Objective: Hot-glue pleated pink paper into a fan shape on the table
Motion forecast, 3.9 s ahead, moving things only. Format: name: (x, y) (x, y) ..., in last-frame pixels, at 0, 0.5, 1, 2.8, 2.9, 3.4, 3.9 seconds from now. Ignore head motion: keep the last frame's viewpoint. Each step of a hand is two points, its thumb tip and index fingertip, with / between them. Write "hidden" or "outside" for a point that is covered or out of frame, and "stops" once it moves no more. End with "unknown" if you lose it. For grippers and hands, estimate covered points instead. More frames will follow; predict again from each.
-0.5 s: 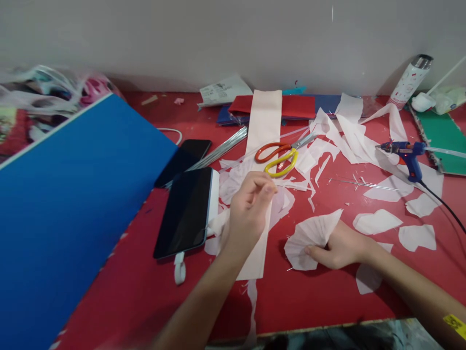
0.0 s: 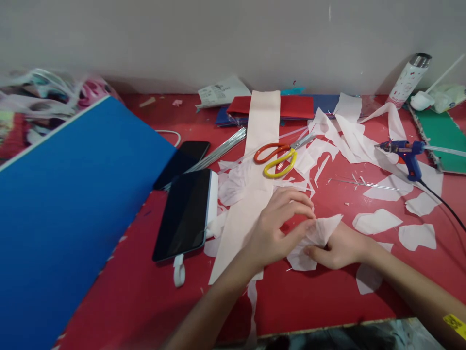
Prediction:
pleated pink paper fan: (313, 238) (311, 236) (310, 237) (309, 239) (309, 239) (314, 226) (322, 219)
left hand: (311, 219)/(314, 221) (308, 213)/(308, 220) (293, 202)/(295, 209) (282, 200)/(287, 206) (273, 196)/(278, 205) (286, 193)/(287, 184) (299, 206)/(295, 219)
right hand: (310, 253)/(315, 250) (309, 251)/(315, 247) (309, 252)/(307, 254) (308, 254)/(302, 253) (308, 252)/(302, 253) (306, 235)/(305, 243) (309, 228)/(313, 237)

